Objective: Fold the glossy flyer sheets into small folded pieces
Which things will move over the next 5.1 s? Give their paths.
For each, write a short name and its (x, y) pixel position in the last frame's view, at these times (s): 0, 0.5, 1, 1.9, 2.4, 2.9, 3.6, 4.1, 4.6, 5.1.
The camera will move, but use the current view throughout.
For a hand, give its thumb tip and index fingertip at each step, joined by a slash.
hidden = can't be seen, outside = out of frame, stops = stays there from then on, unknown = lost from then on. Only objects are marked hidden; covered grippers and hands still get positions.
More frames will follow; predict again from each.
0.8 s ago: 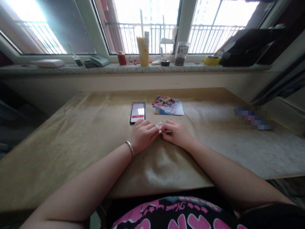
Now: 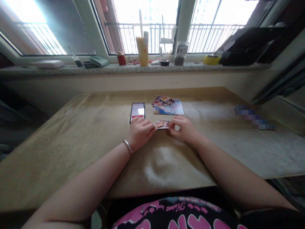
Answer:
colorful folded flyer sheet: (161, 125) (162, 125) (161, 126) (161, 128) (161, 128) (162, 127) (159, 132) (161, 133) stops
left hand: (156, 129)/(152, 130) (155, 128)/(151, 130) (158, 131)/(155, 132) (158, 133)/(153, 134) (158, 135)/(149, 133) (156, 135)/(144, 131) (154, 135)/(159, 132) (156, 139)/(158, 134) (157, 139)/(159, 131) (157, 139)/(160, 126)
right hand: (171, 129)/(170, 130) (173, 126)/(173, 126) (164, 130)/(164, 133) (167, 133)/(166, 134) (170, 132)/(169, 133) (171, 130)/(171, 132) (166, 134)/(166, 135) (169, 131)/(167, 131) (168, 132)/(163, 124) (172, 121)/(167, 123)

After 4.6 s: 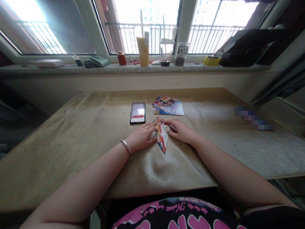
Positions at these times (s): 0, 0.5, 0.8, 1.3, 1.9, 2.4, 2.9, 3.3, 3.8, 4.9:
colorful folded flyer sheet: (163, 134) (162, 133) (163, 134) (163, 135) (160, 133) (159, 129) (160, 125) stops
left hand: (157, 140)/(159, 132) (157, 140)/(160, 126) (157, 140)/(160, 122) (155, 138)/(158, 133) (148, 136)/(150, 134) (144, 134)/(143, 136) (144, 131)/(145, 133) (149, 128)/(143, 131) (144, 131)/(143, 131) (141, 126)/(143, 127)
right hand: (168, 132)/(163, 124) (172, 122)/(167, 124) (170, 133)/(168, 129) (170, 134)/(165, 131) (170, 140)/(166, 132) (175, 134)/(171, 133) (174, 131)/(176, 133) (168, 130)/(174, 129) (175, 132)/(176, 130) (174, 130)/(172, 132)

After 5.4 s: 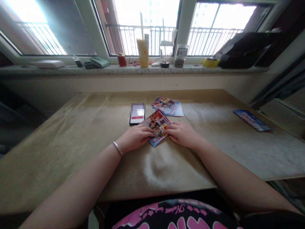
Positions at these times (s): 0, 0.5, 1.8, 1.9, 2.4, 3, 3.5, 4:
left hand: (151, 138)/(156, 137) (150, 140)/(154, 139) (153, 134)/(151, 138) (153, 134)/(150, 137) (151, 133)/(146, 136) (151, 130)/(147, 132) (152, 130)/(146, 132) (152, 138)/(155, 137)

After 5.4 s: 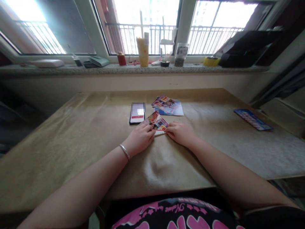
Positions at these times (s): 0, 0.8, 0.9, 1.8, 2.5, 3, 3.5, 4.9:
left hand: (155, 136)/(156, 133) (156, 137)/(160, 132) (156, 137)/(160, 132) (158, 140)/(163, 133) stops
right hand: (166, 132)/(165, 133) (173, 130)/(170, 131) (174, 130)/(170, 131) (170, 134)/(165, 135) (175, 132)/(172, 134) (181, 131)/(178, 133) (174, 132)/(170, 133) (168, 131)/(165, 133)

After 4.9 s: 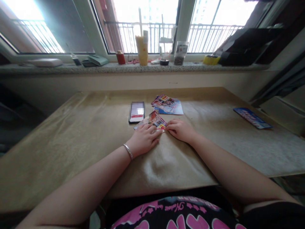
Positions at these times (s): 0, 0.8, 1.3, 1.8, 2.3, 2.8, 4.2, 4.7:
right hand: (168, 130)/(164, 132) (169, 130)/(165, 132) (169, 131)/(164, 133) (173, 132)/(169, 132) (180, 129)/(174, 131) (181, 127)/(176, 129) (171, 132)/(165, 132) (172, 132)/(165, 133)

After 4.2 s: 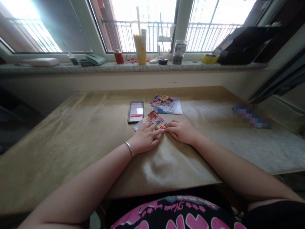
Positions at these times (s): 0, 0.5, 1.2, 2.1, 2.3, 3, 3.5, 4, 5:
colorful folded flyer sheet: (155, 122) (155, 122) (156, 122) (157, 122) (157, 122) (156, 123) (154, 123) (155, 123) (168, 127)
left hand: (161, 139)/(164, 131) (157, 137)/(160, 134) (154, 137)/(161, 134) (154, 138)/(161, 133) (152, 137)/(159, 134) (144, 136)/(151, 137) (140, 136)/(146, 138) (139, 135)/(143, 138) (155, 143)/(160, 134)
right hand: (170, 132)/(164, 132) (171, 132)/(164, 133) (170, 131)/(166, 133) (170, 132)/(162, 134) (170, 133)/(162, 134) (171, 132)/(163, 135) (173, 131)/(165, 134) (177, 128)/(172, 133) (175, 123)/(169, 119)

